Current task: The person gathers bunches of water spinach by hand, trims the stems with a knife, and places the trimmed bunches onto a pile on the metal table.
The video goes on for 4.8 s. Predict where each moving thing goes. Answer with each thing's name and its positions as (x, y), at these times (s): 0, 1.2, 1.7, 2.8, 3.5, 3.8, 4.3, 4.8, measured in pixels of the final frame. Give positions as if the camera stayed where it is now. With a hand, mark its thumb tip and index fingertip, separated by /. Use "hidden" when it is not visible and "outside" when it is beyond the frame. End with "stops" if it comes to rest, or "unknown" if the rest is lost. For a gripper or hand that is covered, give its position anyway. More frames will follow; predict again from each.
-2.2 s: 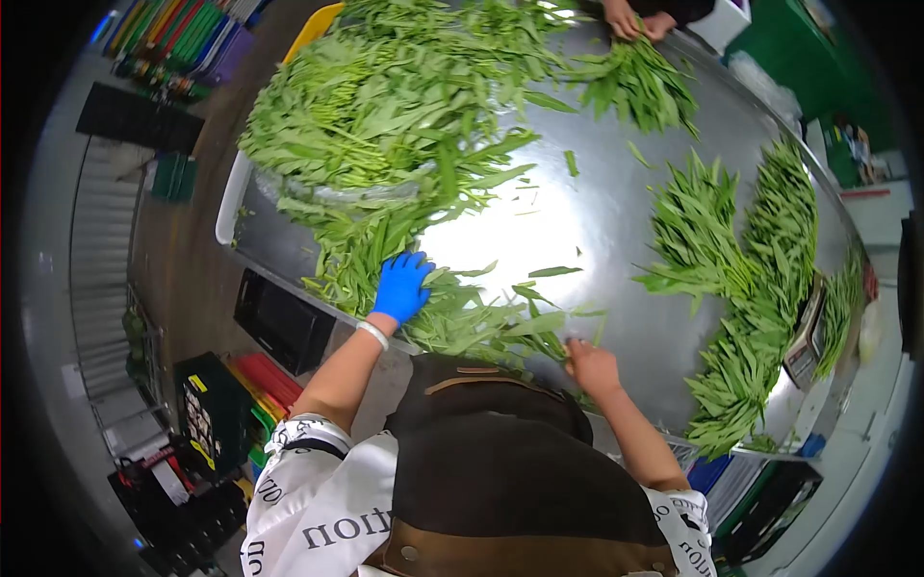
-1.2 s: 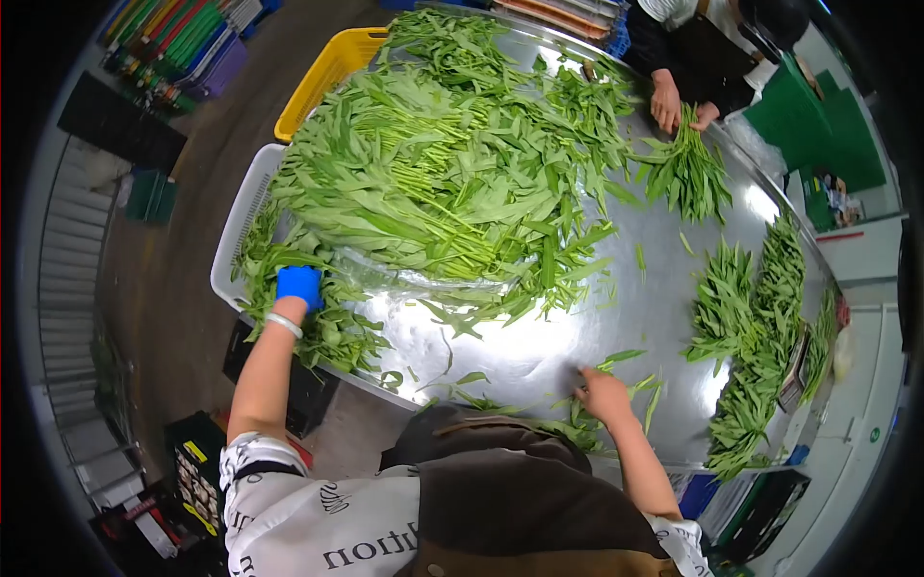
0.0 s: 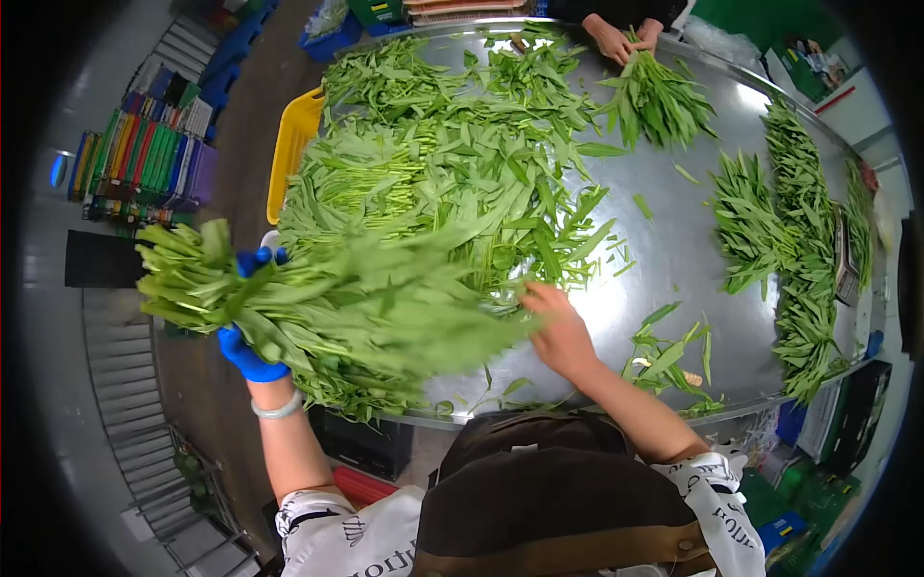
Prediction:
bunch of water spinach: (325, 300) (566, 409) (590, 410) (576, 405) (642, 392) (638, 360) (627, 348) (634, 338)
knife with wooden handle: (676, 374) hidden (666, 392) (643, 388) (684, 366) hidden hidden hidden
left hand: (227, 328)/(248, 250) (583, 390)/(581, 353) (620, 383)/(614, 355) (594, 363)/(586, 335) (611, 345)/(615, 326) (621, 335)/(625, 317) (588, 341)/(600, 319) (573, 332)/(579, 317)
right hand: (540, 324)/(527, 297) (686, 382)/(686, 374) (681, 408)/(684, 392) (648, 401)/(645, 389) (670, 443)/(657, 381) (654, 421)/(650, 360) (652, 421)/(651, 367) (669, 381)/(662, 341)

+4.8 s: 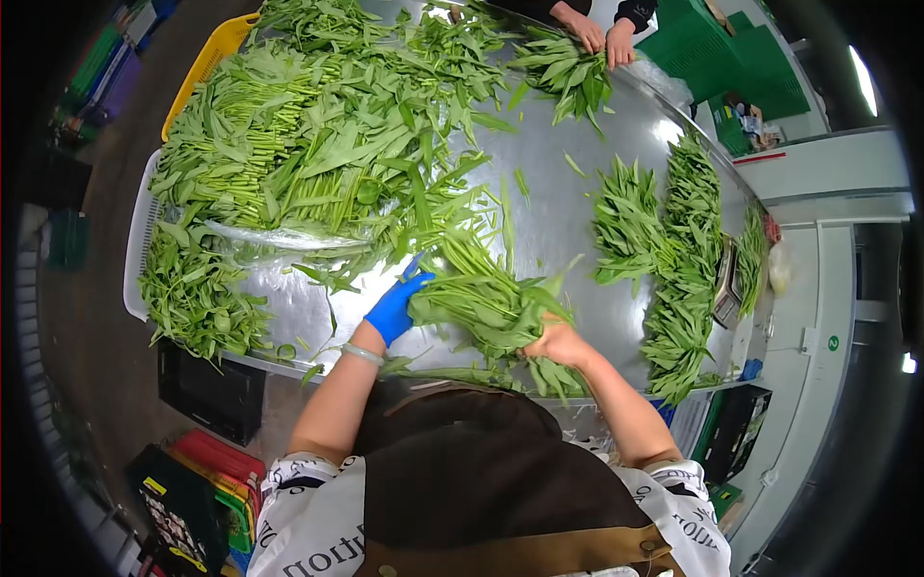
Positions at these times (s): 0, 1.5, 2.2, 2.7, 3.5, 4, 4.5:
bunch of water spinach: (491, 300) (516, 317) (534, 312) (544, 325) (553, 327) (542, 341) (526, 335)
left hand: (426, 279)/(435, 268) (434, 277)/(437, 269) (411, 256)/(415, 244) (460, 287)/(465, 266) (395, 239)/(395, 225) (428, 254)/(437, 242) (425, 256)/(434, 238)
right hand: (526, 348)/(520, 307) (584, 378)/(575, 319) (600, 377)/(593, 322) (598, 364)/(576, 332) (613, 366)/(592, 332) (598, 371)/(570, 341) (590, 389)/(590, 330)

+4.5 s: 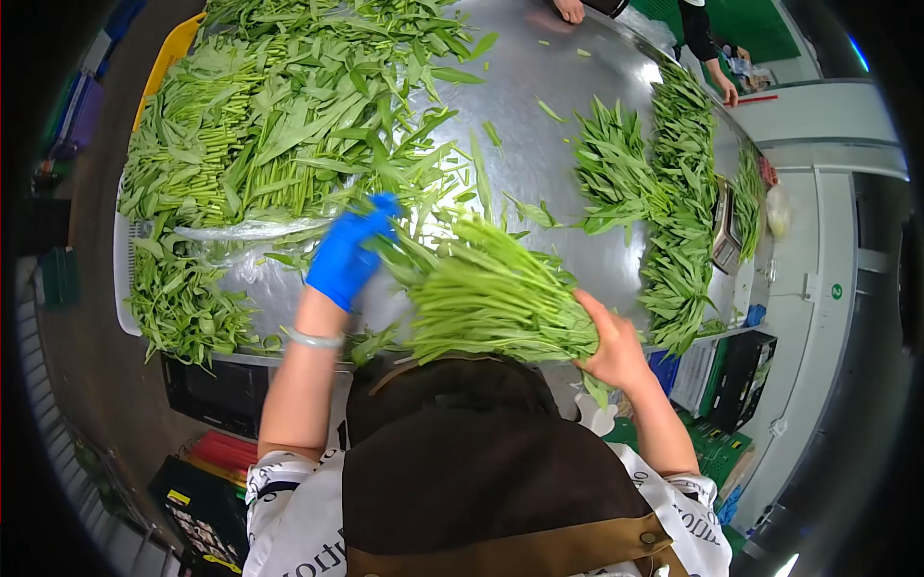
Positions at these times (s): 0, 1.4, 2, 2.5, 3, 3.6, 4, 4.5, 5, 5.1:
bunch of water spinach: (505, 300) (526, 278) (515, 283) (505, 288) (544, 293) (565, 291) hidden hidden hidden hidden
left hand: (385, 227)/(394, 206) (473, 276)/(476, 273) (458, 263)/(454, 225) (439, 266)/(438, 210) (448, 257)/(433, 214) (436, 220)/(429, 202) (423, 190)/(417, 179) (413, 197)/(405, 174) (451, 272)/(452, 269) (380, 216)/(398, 221)
right hand: (581, 353)/(575, 290) (572, 347)/(582, 276) (562, 348)/(568, 278) (555, 353)/(559, 288) (565, 355)/(553, 319) (596, 366)/(561, 343) unknown

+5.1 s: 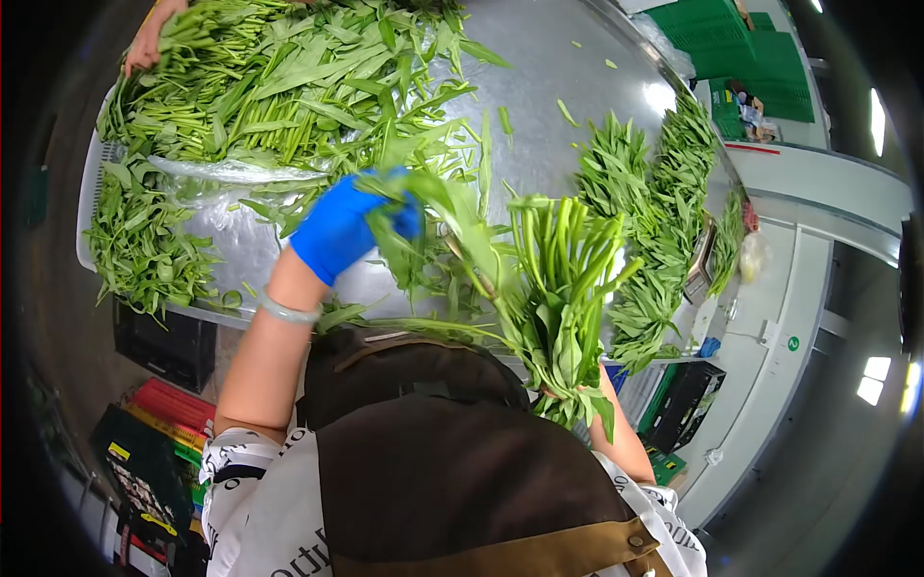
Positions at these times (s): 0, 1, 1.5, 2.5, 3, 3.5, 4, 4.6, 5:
bunch of water spinach: hidden hidden (542, 306) (434, 236) (433, 304) (423, 341) (378, 318) (387, 318) (373, 302)
left hand: (396, 185)/(411, 194) (442, 311)/(463, 283) (364, 231)/(377, 231) (319, 355)/(336, 360) (269, 352)/(266, 320) (364, 369)/(362, 338) (270, 336)/(279, 325) (274, 326)/(260, 301) (307, 353)/(313, 295)

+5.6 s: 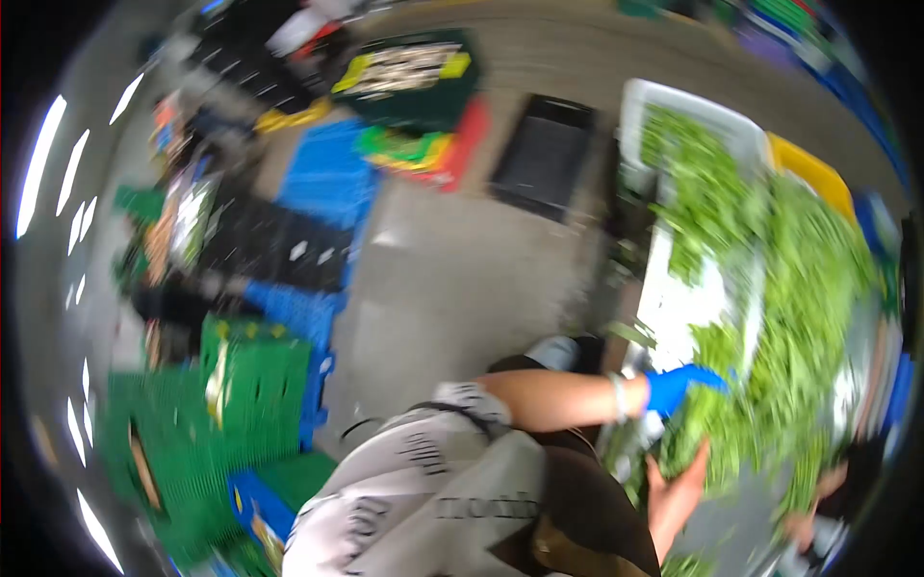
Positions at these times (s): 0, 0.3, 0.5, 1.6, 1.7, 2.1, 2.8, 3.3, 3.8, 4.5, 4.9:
bunch of water spinach: (703, 426) (693, 408) (694, 421) (664, 466) (662, 461) (728, 396) (758, 426) (696, 433) (684, 436) (661, 424) (734, 493)
left hand: (713, 392)/(727, 385) (712, 372)/(730, 379) (704, 385)/(724, 386) (673, 491)/(696, 479) (672, 476)/(697, 461) (685, 452)/(684, 443) (654, 469)/(650, 454) (660, 471)/(646, 474) (642, 457)/(635, 462) (620, 448)/(618, 449) (649, 466)/(650, 462)
right hand: (652, 464)/(709, 441) (649, 463)/(703, 435) (643, 479)/(699, 453) (760, 487)/(764, 481) (754, 484)/(768, 477) (652, 483)/(665, 463) (666, 487)/(694, 462) (589, 443)/(599, 427) (605, 441)/(607, 436) (621, 462)/(621, 455) (669, 521)/(674, 509)

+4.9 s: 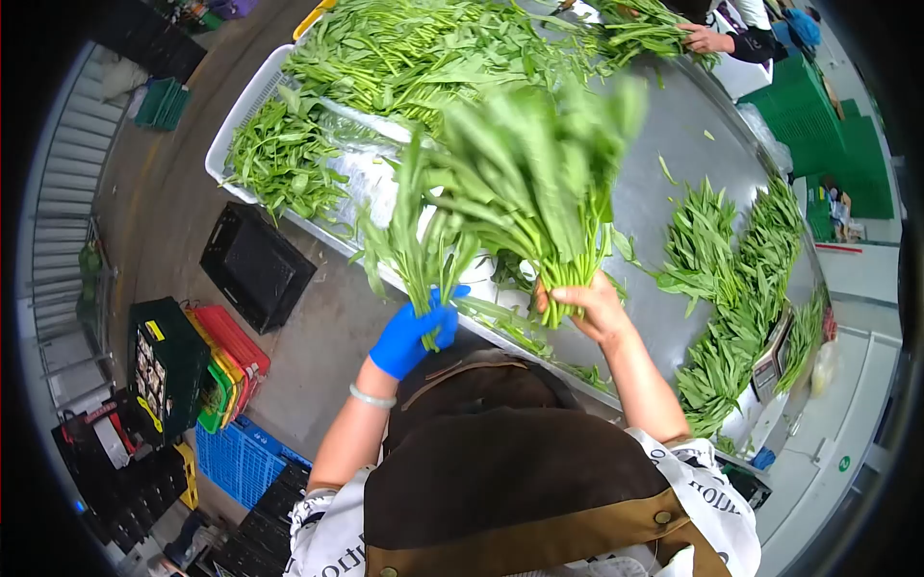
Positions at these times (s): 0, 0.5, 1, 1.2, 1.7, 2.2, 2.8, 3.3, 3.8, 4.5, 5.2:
bunch of water spinach: (546, 188) (637, 174) (524, 232) (529, 233) (526, 234) (533, 237) (536, 237) (532, 235) (542, 227) (623, 237) (697, 286)
left hand: (452, 311)/(465, 299) (464, 231)/(472, 209) (518, 282)/(527, 287) (522, 285)/(526, 289) (510, 300)/(503, 305) (503, 276)/(514, 264) (500, 291)/(510, 281) (516, 323)/(512, 317) (502, 265)/(488, 266) (450, 208)/(468, 218) (605, 230)/(617, 239)
right hand: (546, 289)/(538, 276) (633, 227)/(625, 215) (519, 304)/(516, 288) (520, 306)/(515, 284) (524, 311)/(514, 289) (522, 313)/(517, 291) (515, 316)/(513, 296) (518, 317)/(517, 296) (528, 312)/(528, 289) (616, 331)/(615, 297) (725, 354)/(719, 336)

